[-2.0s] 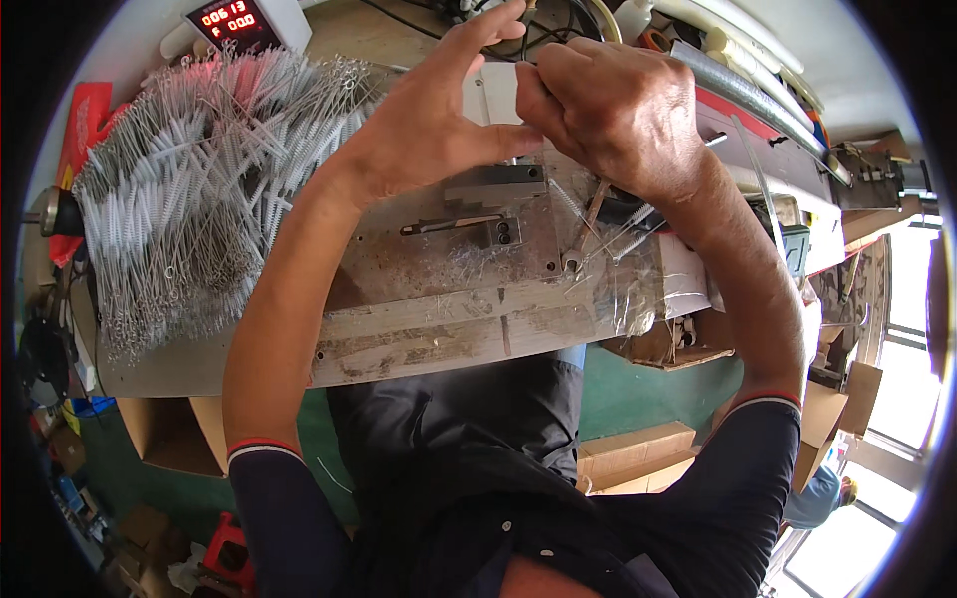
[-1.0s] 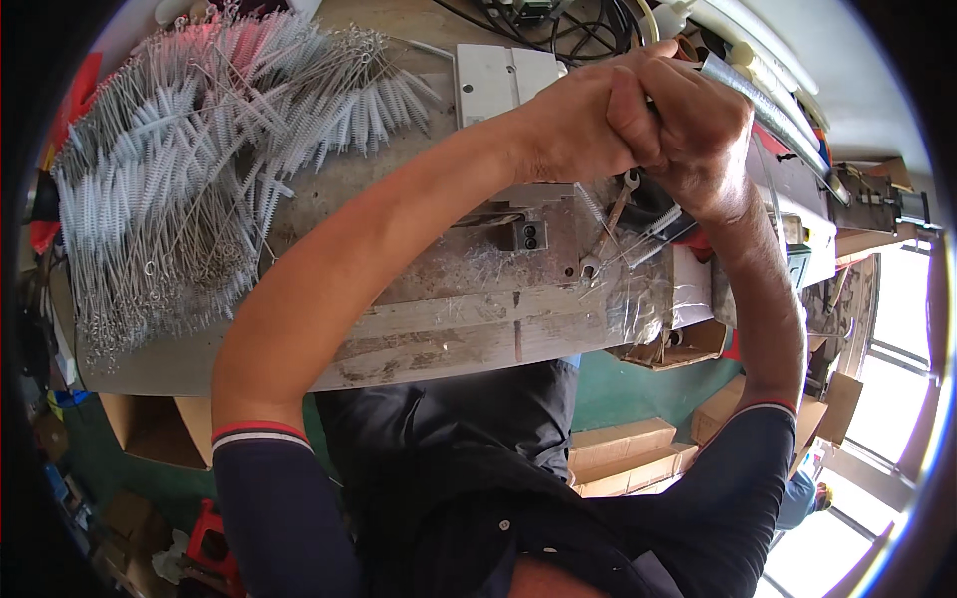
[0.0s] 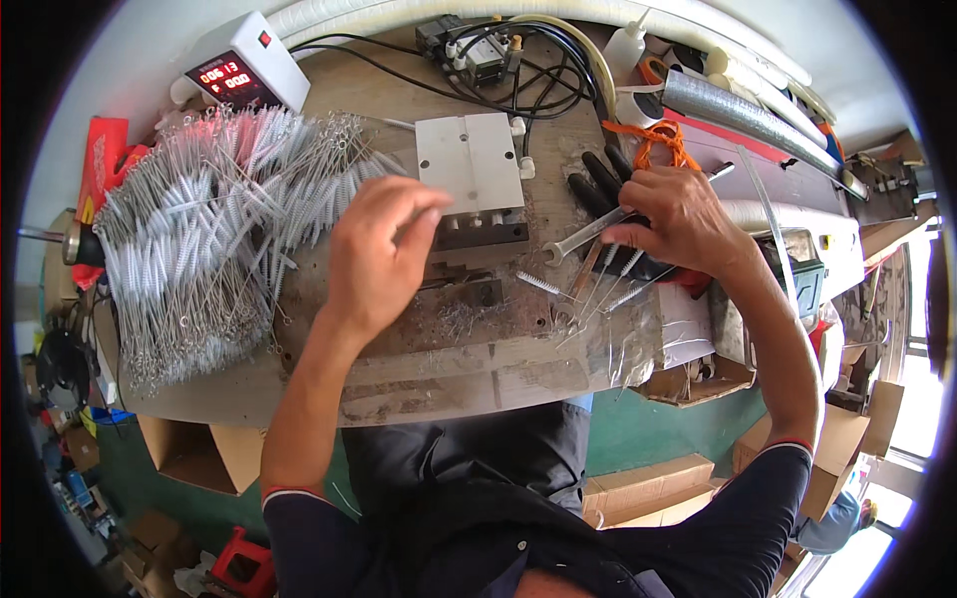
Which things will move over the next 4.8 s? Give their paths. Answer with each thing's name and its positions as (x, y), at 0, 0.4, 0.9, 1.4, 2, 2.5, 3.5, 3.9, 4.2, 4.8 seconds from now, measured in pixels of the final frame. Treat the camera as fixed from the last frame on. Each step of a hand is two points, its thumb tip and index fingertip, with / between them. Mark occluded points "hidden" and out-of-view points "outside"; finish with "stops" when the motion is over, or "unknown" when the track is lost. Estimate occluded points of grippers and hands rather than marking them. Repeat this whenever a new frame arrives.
large steel open-end wrench: (610, 220) (598, 228) (604, 214) (610, 218) (534, 195) (486, 206) (404, 180) (410, 179) hidden hidden
left hand: (433, 207)/(440, 190) (454, 234)/(468, 223) (445, 228)/(458, 223) (424, 203)/(437, 189) (424, 203)/(435, 184) (428, 204)/(439, 183) (430, 205)/(435, 183) (357, 193)/(360, 153) (406, 165)/(437, 163) (404, 160)/(431, 193)
right hand: (615, 230)/(645, 209) (609, 237)/(616, 221) (625, 220)/(633, 209) (647, 213)/(651, 206) (566, 191)/(569, 174) (510, 192)/(508, 171) (414, 194)/(419, 171) (403, 196)/(421, 170) (423, 212)/(419, 194) (418, 215)/(417, 197)

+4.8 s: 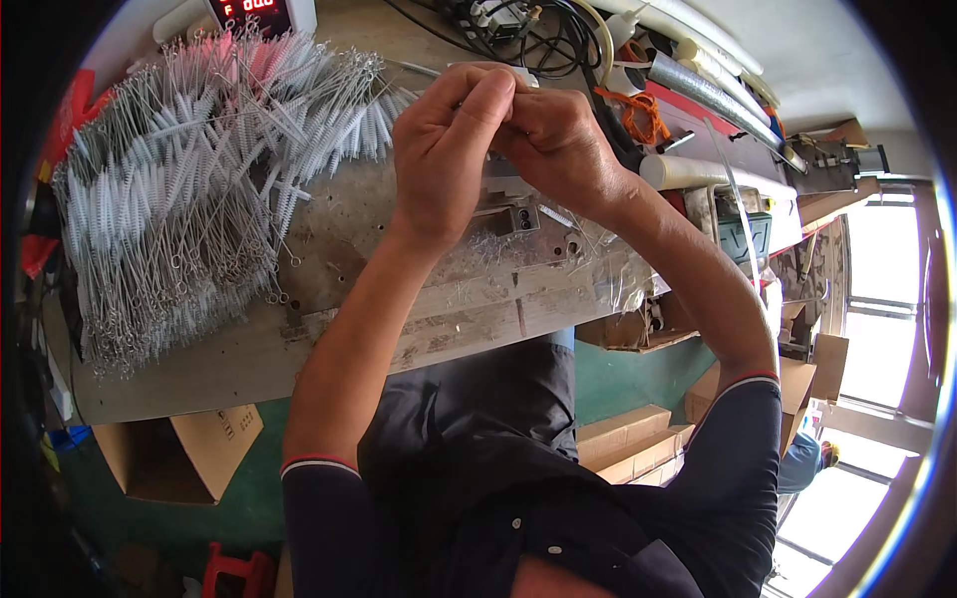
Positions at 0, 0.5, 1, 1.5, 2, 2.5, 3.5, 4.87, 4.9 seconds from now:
large steel open-end wrench: hidden hidden hidden hidden hidden (571, 46) (622, 232) (648, 281) (648, 281)
left hand: (493, 80)/(506, 115) (482, 80)/(510, 98) (485, 93)/(500, 115) (511, 87)/(526, 103) (480, 97)/(490, 106) (460, 76)/(467, 44) (490, 171)/(490, 158) (555, 220)/(565, 214) (560, 228)/(571, 221)
right hand: (470, 139)/(470, 124) (461, 135)/(458, 120) (457, 144)/(458, 128) (475, 112)/(463, 106) (466, 141)/(469, 141) (583, 81)/(561, 76) (643, 211)/(616, 212) (663, 257)/(645, 256) (664, 256)/(645, 254)

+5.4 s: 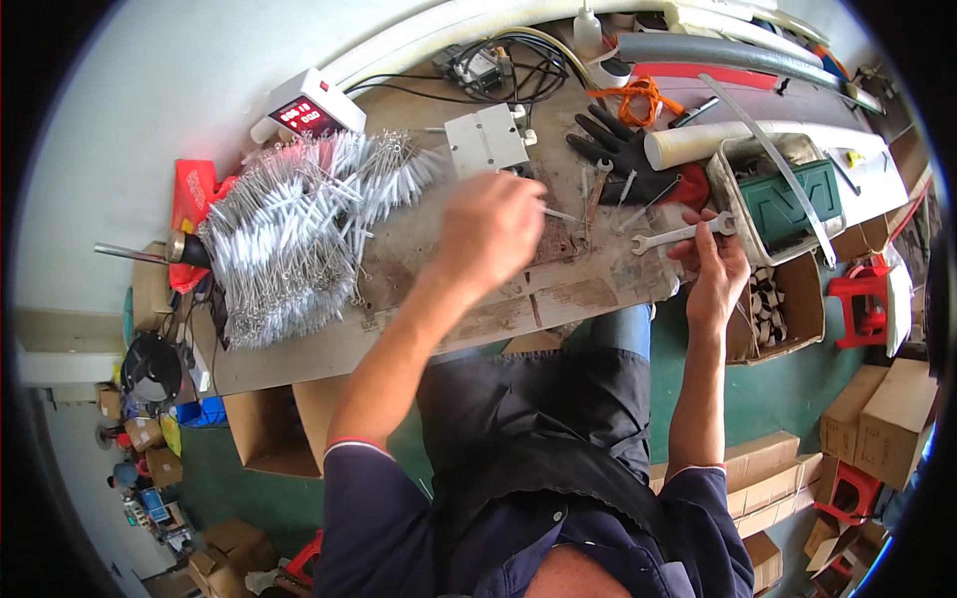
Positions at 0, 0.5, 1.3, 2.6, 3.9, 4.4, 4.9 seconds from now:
large steel open-end wrench: (683, 233) (654, 229) stops
left hand: (535, 200)/(537, 195) (406, 196)/(411, 185) (307, 165)/(298, 146) (430, 171)/(428, 160) (438, 167)/(435, 156) stops
right hand: (704, 223)/(702, 211) (707, 231)/(731, 206) (680, 227)/(680, 214) (519, 258)/(528, 260) (517, 255)/(527, 260) (518, 257)/(528, 259) (521, 264)/(530, 266)

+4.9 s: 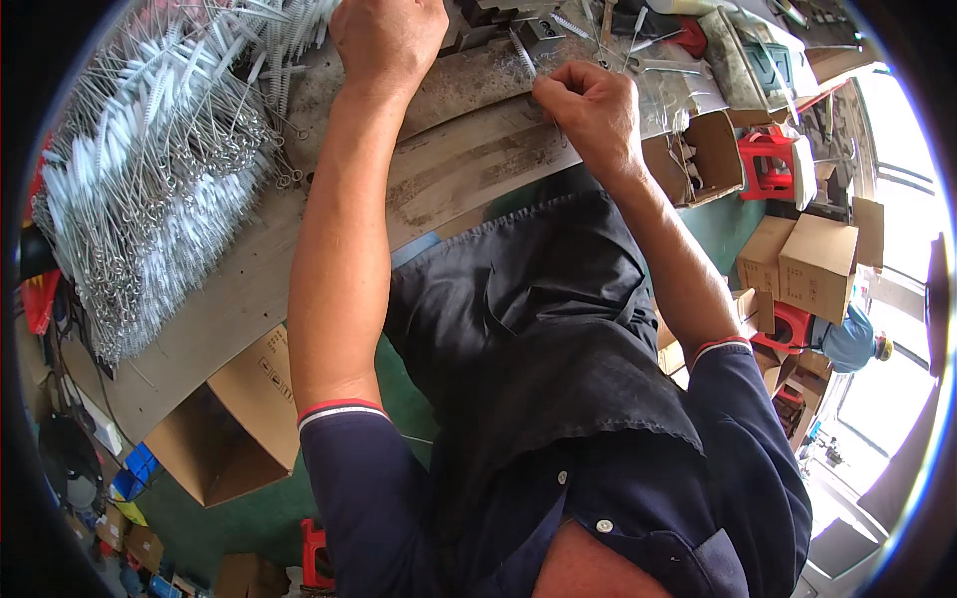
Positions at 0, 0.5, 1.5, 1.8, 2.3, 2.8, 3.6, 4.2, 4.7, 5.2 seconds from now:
large steel open-end wrench: (664, 67) (664, 67) (664, 67) (664, 67) (664, 67) (664, 67) (664, 67) (664, 67) (642, 53) (690, 92)
thin white-bristled wire brush: (525, 57) (522, 51) (520, 53) (519, 51) (527, 56) (531, 56) (530, 61) (601, 15) outside outside
right hand: (541, 86)/(541, 93) (537, 79)/(539, 87) (533, 80)/(535, 89) (533, 78)/(536, 87) (542, 81)/(545, 94) (544, 81)/(550, 100) (545, 97)/(548, 104) (662, 87)/(664, 75) (667, 84)/(669, 70) (695, 117)/(688, 118)

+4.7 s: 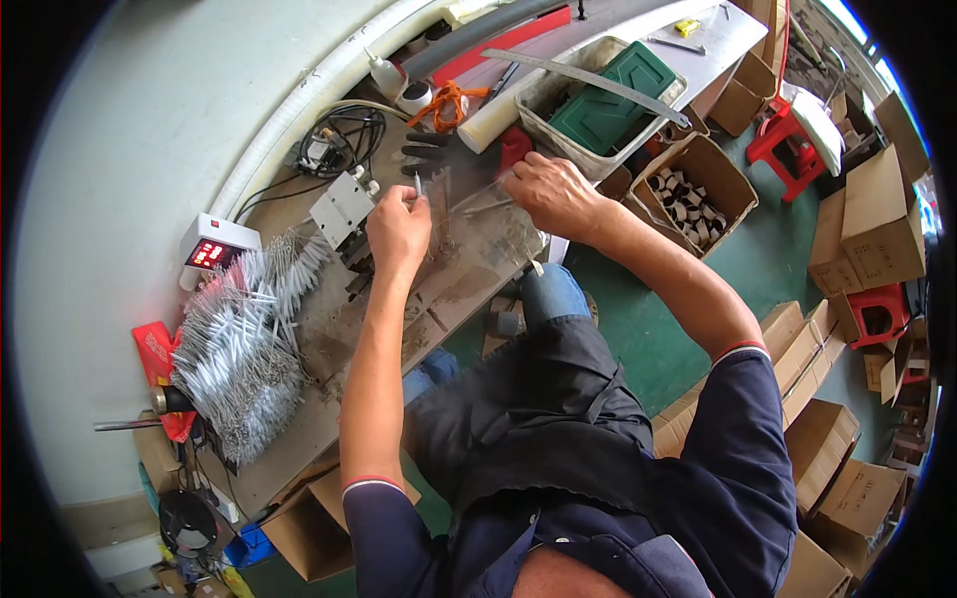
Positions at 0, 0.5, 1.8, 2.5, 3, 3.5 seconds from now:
large steel open-end wrench: (490, 197) (544, 201) (576, 259) (570, 212) (376, 197) (362, 202)
small rusty open-end wrench: hidden hidden (429, 199) (307, 220) (296, 238) (298, 245)
thin white-bristled wire brush: (419, 188) (444, 166) hidden hidden hidden hidden
left hand: (423, 196)/(413, 195) (447, 177)/(441, 174) (431, 198)/(426, 200) (303, 222)/(303, 215) (297, 236)/(294, 230) (300, 243)/(295, 239)
right hand: (532, 204)/(524, 192) (557, 223)/(562, 223) (585, 278)/(578, 267) (561, 212)/(553, 212) (379, 173)/(387, 180) (353, 184)/(365, 190)

